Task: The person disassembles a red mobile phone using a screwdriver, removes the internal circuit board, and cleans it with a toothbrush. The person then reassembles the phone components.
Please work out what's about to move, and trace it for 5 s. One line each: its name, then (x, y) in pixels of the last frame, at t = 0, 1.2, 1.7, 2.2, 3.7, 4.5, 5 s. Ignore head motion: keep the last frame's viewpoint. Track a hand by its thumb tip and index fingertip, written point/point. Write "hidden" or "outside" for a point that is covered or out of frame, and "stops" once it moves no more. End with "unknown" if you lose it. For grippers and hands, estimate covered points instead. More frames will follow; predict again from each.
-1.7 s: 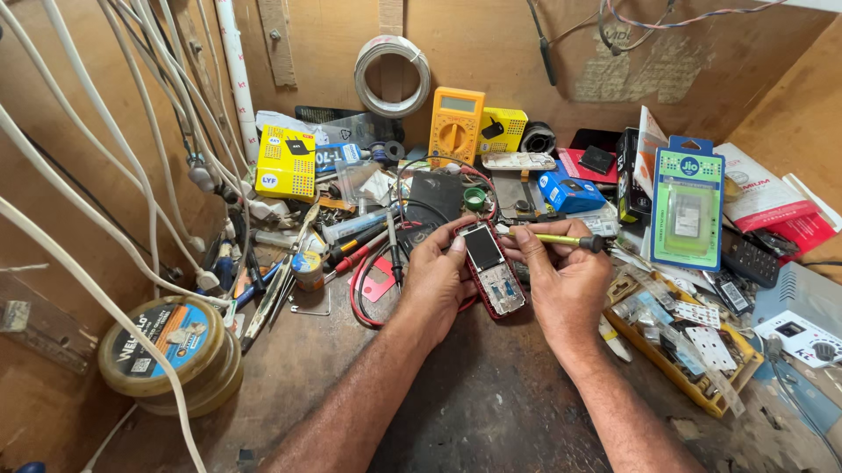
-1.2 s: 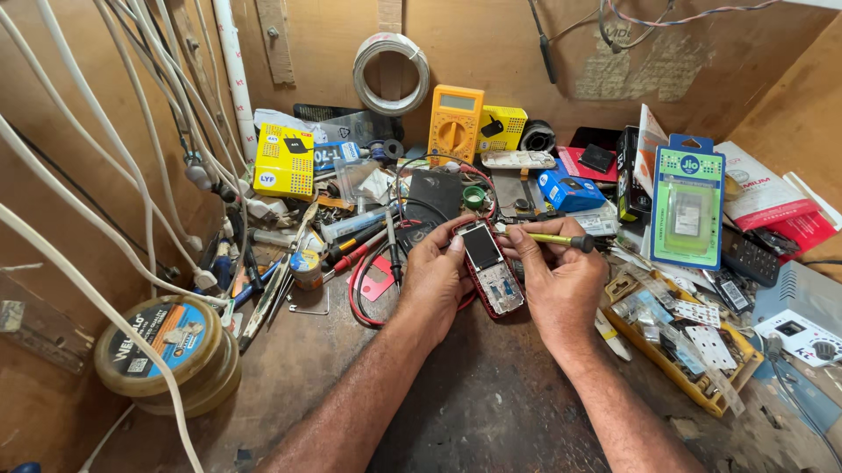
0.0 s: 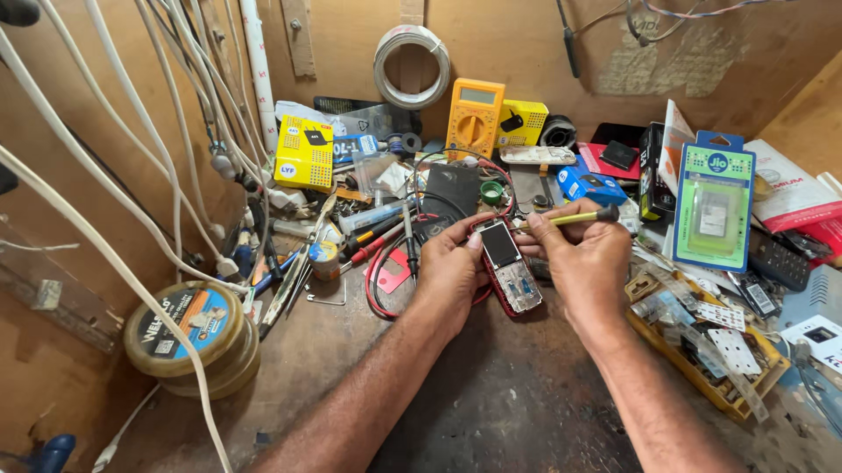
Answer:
yellow-green screwdriver with black cap: (570, 219) (581, 232) (590, 230) (586, 230) (584, 234) (587, 234) (575, 237)
right hand: (533, 215)/(540, 218) (554, 221)/(546, 222) (564, 220)/(561, 220) (548, 224)/(553, 226) (559, 221)/(553, 225) (551, 225)/(556, 225) (536, 229)/(543, 228)

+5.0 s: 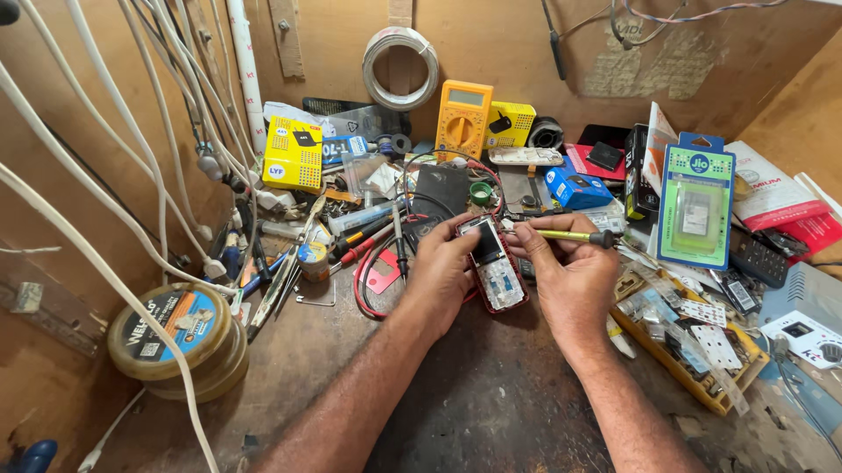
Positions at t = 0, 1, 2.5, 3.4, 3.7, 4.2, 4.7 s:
red mobile phone: (495, 263) (474, 260) stops
yellow-green screwdriver with black cap: (562, 235) (540, 241) (541, 236) (546, 237) stops
left hand: (475, 230)/(477, 216) (496, 250)/(446, 215) (493, 253)/(450, 220) (495, 261)/(462, 215) (494, 262)/(465, 211) (496, 265)/(467, 210) (497, 262)/(460, 209)
right hand: (524, 227)/(530, 227) (502, 237)/(511, 225) (511, 228)/(511, 225) (521, 229)/(517, 225) (523, 228)/(516, 225) (518, 230)/(514, 225) (512, 228)/(514, 224)

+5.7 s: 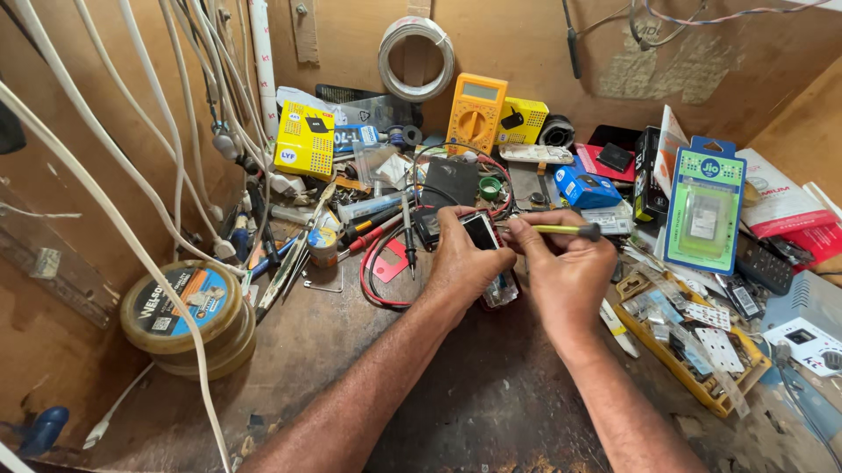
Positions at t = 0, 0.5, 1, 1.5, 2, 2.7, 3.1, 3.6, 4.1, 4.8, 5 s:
yellow-green screwdriver with black cap: (553, 230) (559, 231) (562, 232) (573, 215) (536, 232) (522, 277) stops
flat metal blade with blue, white and yellow label: (617, 327) (617, 327) (617, 327) (617, 327) (617, 327) (585, 276) (586, 277) (591, 275) (543, 269) (550, 249) (519, 231)
left hand: (511, 253)/(468, 213) (509, 251)/(473, 209) (505, 248)/(473, 207) (506, 247)/(470, 206) (501, 241)/(463, 205) (503, 242)/(466, 205) (503, 243)/(465, 206) (506, 240)/(465, 203) (505, 233)/(463, 202) (511, 242)/(466, 202) (512, 241)/(466, 203)
right hand: (516, 221)/(519, 220) (534, 222)/(533, 219) (532, 221)/(534, 216) (559, 212)/(549, 225) (526, 249)/(540, 269) (581, 288)/(600, 291) (581, 293)/(606, 289) (582, 249)/(594, 248) (526, 271)/(529, 266) (552, 245)/(544, 242) (523, 234)/(524, 223)

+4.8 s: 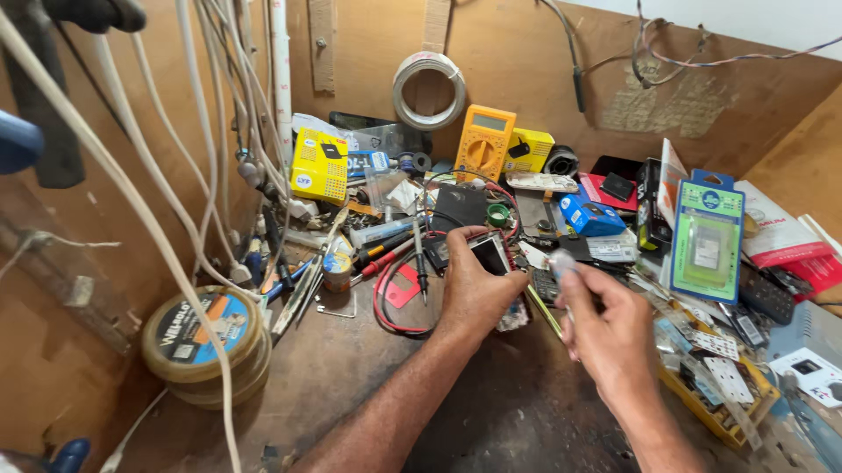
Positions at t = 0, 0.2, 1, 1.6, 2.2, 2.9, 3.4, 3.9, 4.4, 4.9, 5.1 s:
red mobile phone: (499, 279) (501, 278) (511, 280) (512, 284) (511, 289) (516, 289) (511, 276) (514, 259) (516, 259) (533, 260) (514, 255)
flat metal blade with blue, white and yellow label: (567, 282) (538, 265) (529, 254) (540, 269) (550, 284) (553, 291) (553, 280) (546, 268) (552, 265) hidden hidden
left hand: (522, 272)/(478, 231) (523, 270)/(478, 232) (469, 235)/(500, 231) (474, 237)/(504, 233) (472, 236)/(504, 236) (477, 239)/(512, 238) (468, 232)/(497, 239) (508, 257)/(521, 234) (509, 259)/(521, 237) (489, 220)/(505, 237) (458, 209)/(486, 227)
right hand: (563, 276)/(554, 272) (535, 265)/(536, 254) (524, 248)/(530, 232) (523, 247)/(527, 237) (530, 252)/(528, 248) (541, 256)/(534, 250) (552, 256)/(543, 266) (538, 277)/(538, 278) (562, 262)/(556, 274) (574, 262)/(567, 271) (558, 267)/(550, 270)

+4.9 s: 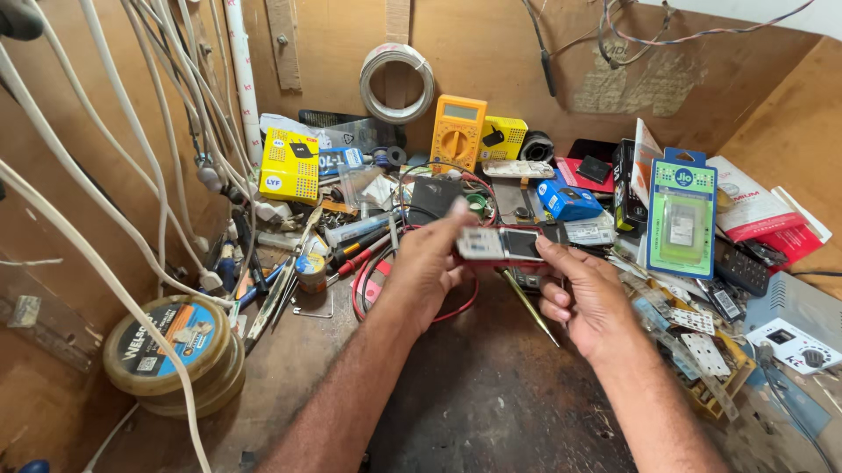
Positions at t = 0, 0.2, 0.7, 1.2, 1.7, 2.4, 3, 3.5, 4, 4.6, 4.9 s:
red mobile phone: (505, 246) (486, 241) (449, 254) (438, 260) (439, 261) (483, 245) (469, 245) stops
flat metal blade with blue, white and yellow label: hidden hidden hidden hidden hidden (540, 311) (540, 295) (523, 267) (529, 266) (535, 273) (535, 275)
left hand: (458, 208)/(477, 224) (426, 198)/(458, 216) (389, 212)/(437, 217) (368, 211)/(429, 222) (367, 219)/(431, 226) (459, 237)/(472, 222) (463, 251)/(474, 230) (461, 253)/(471, 230) (438, 223)/(463, 223) (468, 265)/(478, 232) (469, 269)/(471, 226)
right hand: (546, 245)/(541, 254) (531, 251)/(523, 254) (492, 265)/(493, 273) (510, 256)/(505, 258) (486, 277)/(482, 284) (529, 260)/(528, 271) (537, 258)/(526, 252) (520, 266)/(517, 252) (525, 261)/(527, 256) (520, 268)/(524, 253) (517, 268)/(522, 253)

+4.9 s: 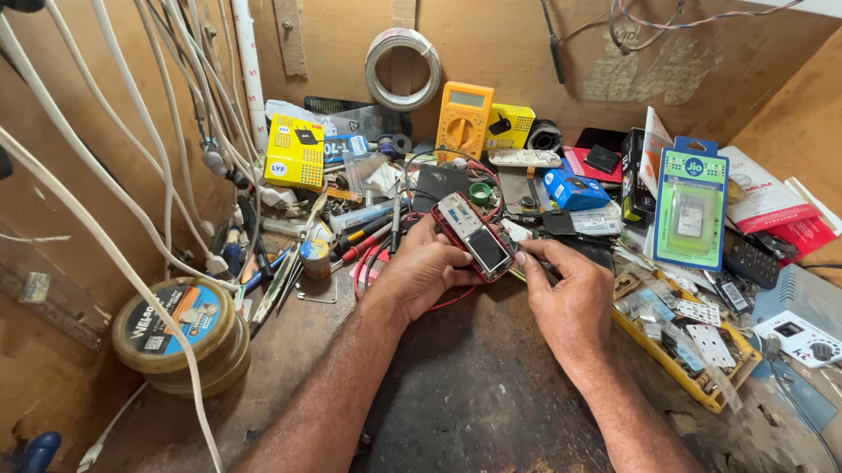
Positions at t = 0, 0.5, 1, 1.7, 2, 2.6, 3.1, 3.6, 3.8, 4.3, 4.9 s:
red mobile phone: (472, 236) (471, 235) (468, 235) (469, 239) (470, 239) (471, 237) (468, 228) (458, 225) stops
yellow-green screwdriver with black cap: (521, 276) (521, 276) (521, 276) (521, 276) (521, 276) (521, 276) (521, 276) (497, 272) (505, 269) (539, 242) (517, 248)
flat metal blade with blue, white and yellow label: (537, 263) (526, 262) (499, 262) (532, 273) (536, 274) (542, 266) (515, 314) (519, 321) stops
left hand: (471, 257)/(474, 214) (474, 255)/(471, 209) (469, 256)/(470, 208) (465, 259)/(477, 212) (463, 260)/(474, 213) (463, 258)/(472, 213) (466, 253)/(467, 196) (462, 247)/(458, 198) (466, 243)/(457, 198) (469, 244)/(462, 210) (469, 244)/(465, 208)
right hand: (519, 256)/(524, 241) (517, 257)/(518, 242) (511, 254)/(506, 245) (516, 253)/(515, 251) (519, 255)/(516, 250) (534, 243)/(526, 238) (511, 311)/(520, 303) (519, 277)/(533, 274) (531, 271)/(541, 268) (572, 226)/(563, 232) (533, 244)/(540, 241)

